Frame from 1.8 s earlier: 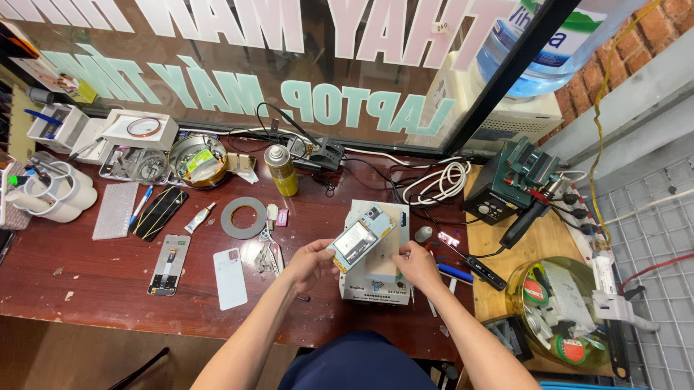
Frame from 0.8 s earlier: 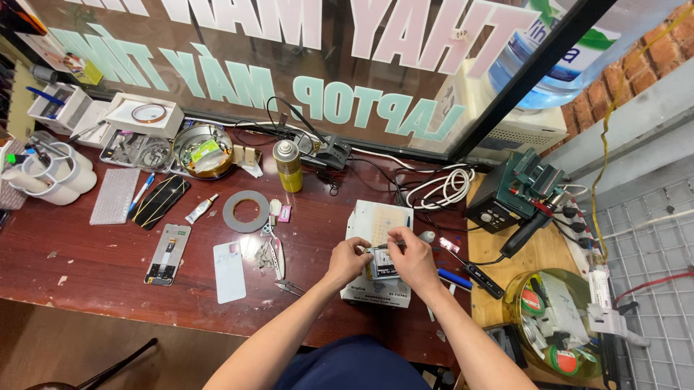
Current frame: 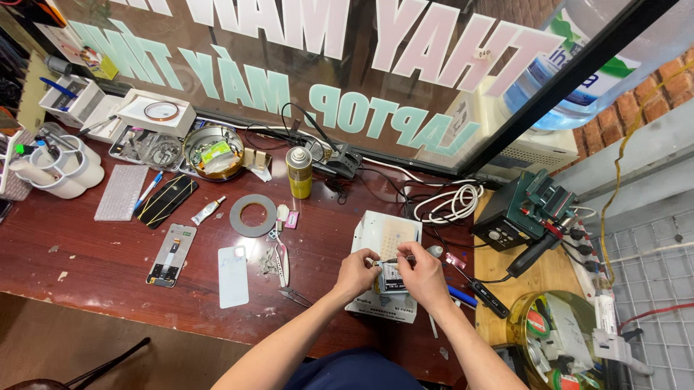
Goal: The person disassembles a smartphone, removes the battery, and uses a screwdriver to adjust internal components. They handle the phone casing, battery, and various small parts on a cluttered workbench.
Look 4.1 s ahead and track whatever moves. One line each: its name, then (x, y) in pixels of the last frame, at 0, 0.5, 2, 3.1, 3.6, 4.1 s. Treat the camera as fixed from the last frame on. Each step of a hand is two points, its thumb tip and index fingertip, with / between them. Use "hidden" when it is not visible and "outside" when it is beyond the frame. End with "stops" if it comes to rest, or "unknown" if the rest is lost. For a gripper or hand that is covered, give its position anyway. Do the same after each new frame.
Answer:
slim metal screwdriver tool: (395, 260) (387, 260) (457, 241) hidden hidden (458, 242)
small translucent dropper bottle: (435, 251) (435, 251) (445, 238) (404, 272) (426, 251) (445, 245)
right hand: (399, 258)/(401, 249) (386, 253)/(393, 257) (439, 243)/(447, 234) (397, 284)/(405, 270) (421, 258)/(424, 246) (441, 244)/(448, 238)

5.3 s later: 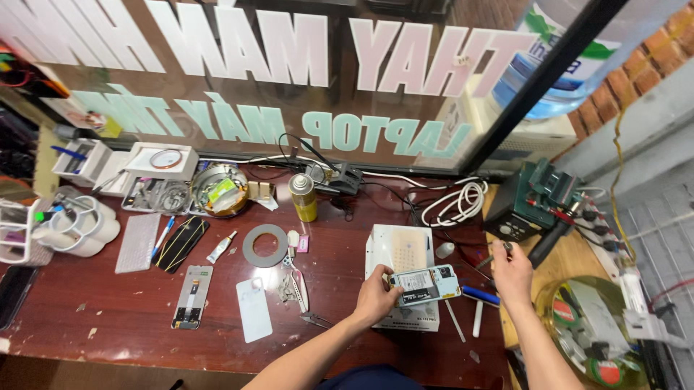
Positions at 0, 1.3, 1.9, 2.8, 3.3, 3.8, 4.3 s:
slim metal screwdriver tool: (493, 256) (410, 276) (402, 278) hidden hidden hidden hidden
right hand: (495, 245)/(494, 254) (415, 270)/(413, 262) (410, 273)/(405, 269) (410, 276)/(405, 278) (411, 276)/(406, 273) (414, 280)/(402, 275) (402, 285)/(402, 284)

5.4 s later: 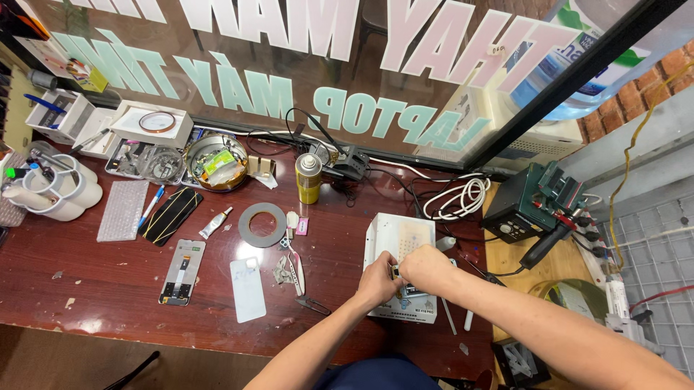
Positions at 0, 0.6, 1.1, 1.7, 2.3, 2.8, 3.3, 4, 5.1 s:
slim metal screwdriver tool: hidden hidden (413, 267) (416, 267) (417, 268) (422, 279) (431, 271) (430, 275) (414, 273)
left hand: (407, 282)/(393, 264) (406, 281)/(394, 265) (398, 261)/(391, 265) (396, 268)/(394, 268) (400, 265)/(394, 265) (392, 280)/(390, 264) (395, 286)/(394, 278) (405, 296)/(388, 258) (403, 296)/(389, 260)
right hand: (416, 276)/(419, 275) (413, 265)/(410, 258) (414, 274)/(414, 263) (416, 274)/(414, 264) (416, 274)/(415, 262) (419, 284)/(419, 271) (431, 276)/(430, 270) (430, 277)/(433, 255) (417, 276)/(411, 262)

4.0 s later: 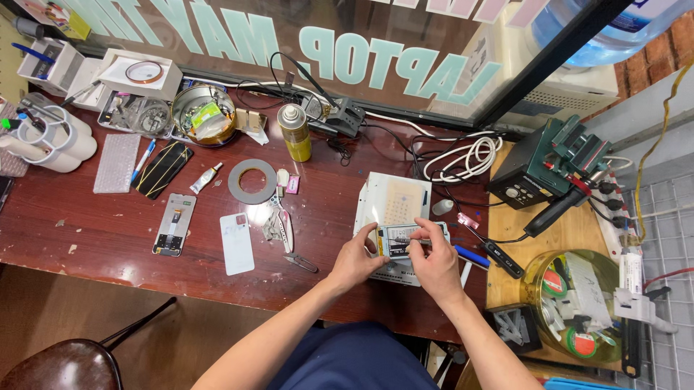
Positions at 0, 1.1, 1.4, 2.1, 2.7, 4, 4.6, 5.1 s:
slim metal screwdriver tool: (412, 241) (393, 238) (393, 237) (394, 236) (396, 234) (401, 239) (405, 246) (404, 247)
right hand: (413, 243)/(417, 219) (396, 241)/(391, 226) (394, 237)/(386, 226) (399, 232)/(389, 222) (400, 229)/(393, 218) (402, 242)/(396, 231) (408, 250)/(400, 238) (403, 248)/(401, 238)

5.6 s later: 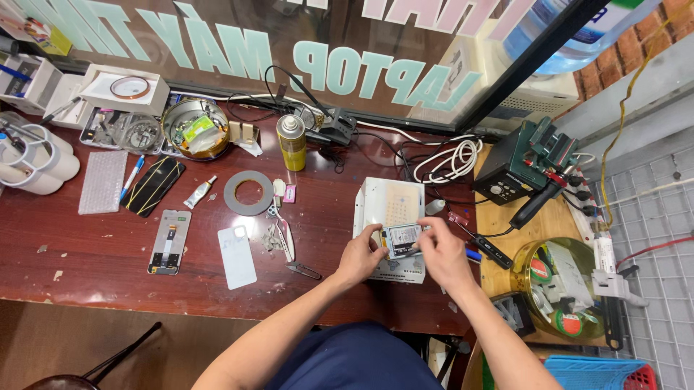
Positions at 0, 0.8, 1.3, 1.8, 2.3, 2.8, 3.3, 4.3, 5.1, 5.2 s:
opened smartphone body with exposed battery: (408, 239) (432, 226) (429, 232) (429, 209) (421, 210) (417, 231) (398, 237) stops
slim metal screwdriver tool: (416, 245) (480, 264) hidden hidden hidden (454, 278) (454, 235) (419, 224) hidden hidden
stained perforated silicone mat: (402, 210) (417, 209) (408, 206) (410, 226) (404, 225) (405, 208) stops
left hand: (386, 251)/(379, 225) (393, 242)/(378, 223) (381, 222)/(376, 213) (387, 241)/(375, 217) (390, 245)/(375, 213) (388, 228)/(391, 226) (373, 237)/(374, 236) stops
right hand: (424, 238)/(422, 226) (456, 226)/(455, 224) (449, 232)/(447, 229) (449, 221)/(453, 214) (443, 222)/(447, 215) (443, 234)/(439, 236) (487, 218)/(470, 219) (419, 229)/(417, 207) (416, 225)/(402, 209) (418, 225)/(407, 207)

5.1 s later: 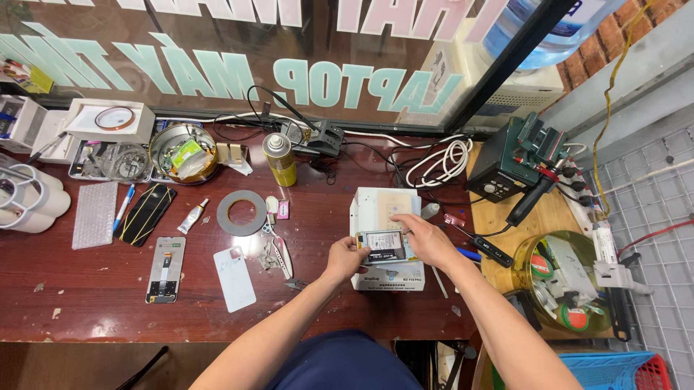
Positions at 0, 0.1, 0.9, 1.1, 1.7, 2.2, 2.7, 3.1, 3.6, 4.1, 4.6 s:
opened smartphone body with exposed battery: (388, 246) (388, 246) (391, 245) (395, 243) (400, 240) (401, 242) (401, 243) (402, 242) (397, 242) (394, 244) (391, 246)
slim metal screwdriver tool: hidden hidden (449, 229) (444, 232) (436, 244) (451, 246) (450, 248) (450, 248) (453, 241) (433, 240) (397, 238)
left hand: (369, 248)/(367, 247) (369, 248)/(367, 246) (359, 244)/(350, 233) (382, 256)/(391, 236) (387, 265)/(404, 246) (387, 268)/(404, 247) (388, 260)/(404, 246) (387, 260)/(403, 245) (369, 243)/(362, 228) (363, 235)/(365, 236) (364, 232)/(363, 238)
right hand: (409, 232)/(393, 217) (411, 232)/(398, 215) (449, 206)/(446, 206) (445, 219)/(446, 219) (433, 236)/(436, 228) (456, 237)/(456, 231) (452, 238)/(453, 230) (452, 239)/(455, 231) (453, 236)/(460, 226) (431, 233)/(436, 221) (397, 236)/(402, 232)

